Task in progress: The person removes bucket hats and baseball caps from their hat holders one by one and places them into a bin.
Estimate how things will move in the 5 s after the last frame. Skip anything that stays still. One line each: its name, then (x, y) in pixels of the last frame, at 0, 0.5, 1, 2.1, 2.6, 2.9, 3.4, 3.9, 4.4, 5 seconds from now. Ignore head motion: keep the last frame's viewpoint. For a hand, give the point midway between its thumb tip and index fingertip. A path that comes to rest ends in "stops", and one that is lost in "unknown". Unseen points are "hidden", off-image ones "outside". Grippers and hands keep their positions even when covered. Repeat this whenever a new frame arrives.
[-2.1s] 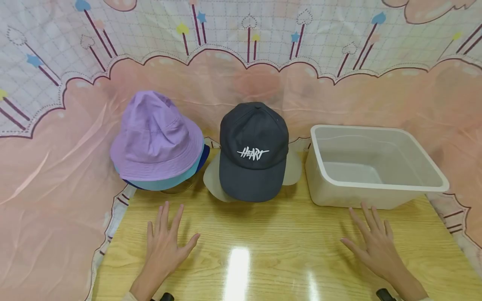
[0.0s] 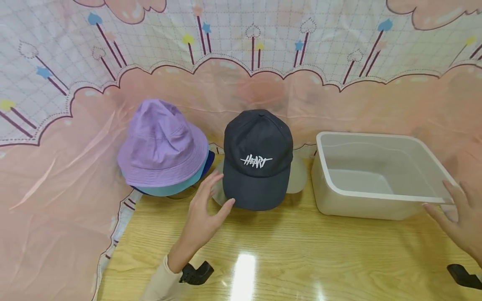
black baseball cap with white HEART lettering: (258, 159) (258, 159) (258, 159) (258, 159) (260, 162) (260, 161) (266, 157) (289, 150) (311, 153) (351, 145)
left hand: (223, 188) (231, 162) (236, 141) (261, 120) (262, 118) (261, 117) (270, 110) (293, 106) (321, 101) (358, 88)

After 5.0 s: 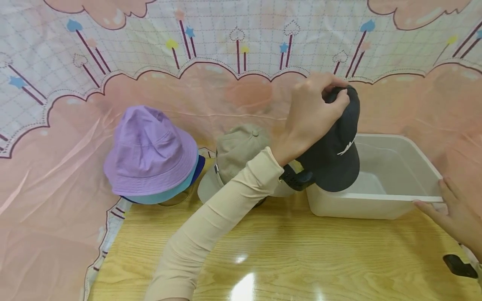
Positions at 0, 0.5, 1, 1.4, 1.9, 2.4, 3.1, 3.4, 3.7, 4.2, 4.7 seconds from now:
black baseball cap with white HEART lettering: (336, 147) (362, 152) (357, 163) (348, 174) (372, 172) (351, 174) (348, 178) (339, 173) stops
left hand: (341, 89) (371, 98) (371, 137) (359, 150) (380, 145) (344, 160) (347, 168) (342, 159) (327, 144) (292, 134) (266, 135)

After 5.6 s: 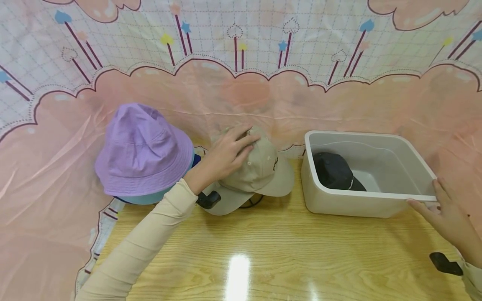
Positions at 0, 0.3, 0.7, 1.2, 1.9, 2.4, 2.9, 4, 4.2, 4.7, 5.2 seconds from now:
beige baseball cap: (255, 165) (255, 165) (256, 165) (257, 164) (258, 163) (262, 161) (271, 153) (300, 145) (311, 144) (334, 143) (351, 149)
left hand: (251, 142) (251, 142) (250, 139) (255, 141) (256, 136) (266, 127) (275, 118) (310, 107) (320, 105) (340, 106) (355, 116)

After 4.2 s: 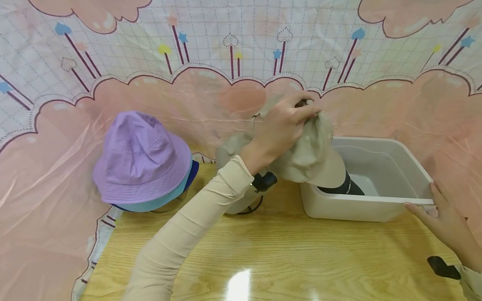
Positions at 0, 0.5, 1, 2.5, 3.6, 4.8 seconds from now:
beige baseball cap: (305, 149) (329, 147) (345, 153) (352, 171) (343, 173) (343, 173)
left hand: (314, 111) (334, 111) (349, 121) (360, 154) (332, 162) (265, 138)

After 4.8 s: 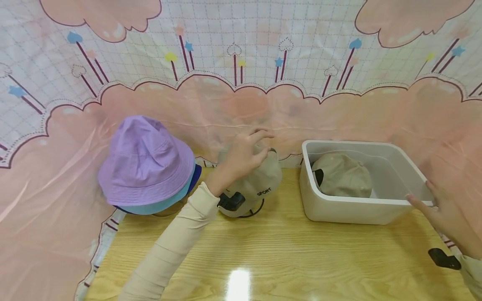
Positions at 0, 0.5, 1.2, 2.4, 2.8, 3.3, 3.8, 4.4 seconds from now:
khaki baseball cap with SPORT lettering: (251, 179) (251, 179) (251, 179) (254, 176) (250, 174) (248, 169) (250, 162) (268, 145)
left hand: (268, 142) (249, 152) (242, 154) (237, 145) (235, 142) (238, 134) (241, 127) (259, 107)

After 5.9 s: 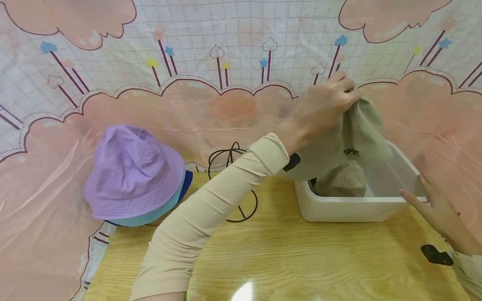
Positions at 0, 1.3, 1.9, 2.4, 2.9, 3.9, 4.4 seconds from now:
khaki baseball cap with SPORT lettering: (343, 140) (365, 176) (363, 171) (354, 169) stops
left hand: (346, 94) (368, 152) (351, 167) (311, 156) (266, 142) (172, 136) (132, 130)

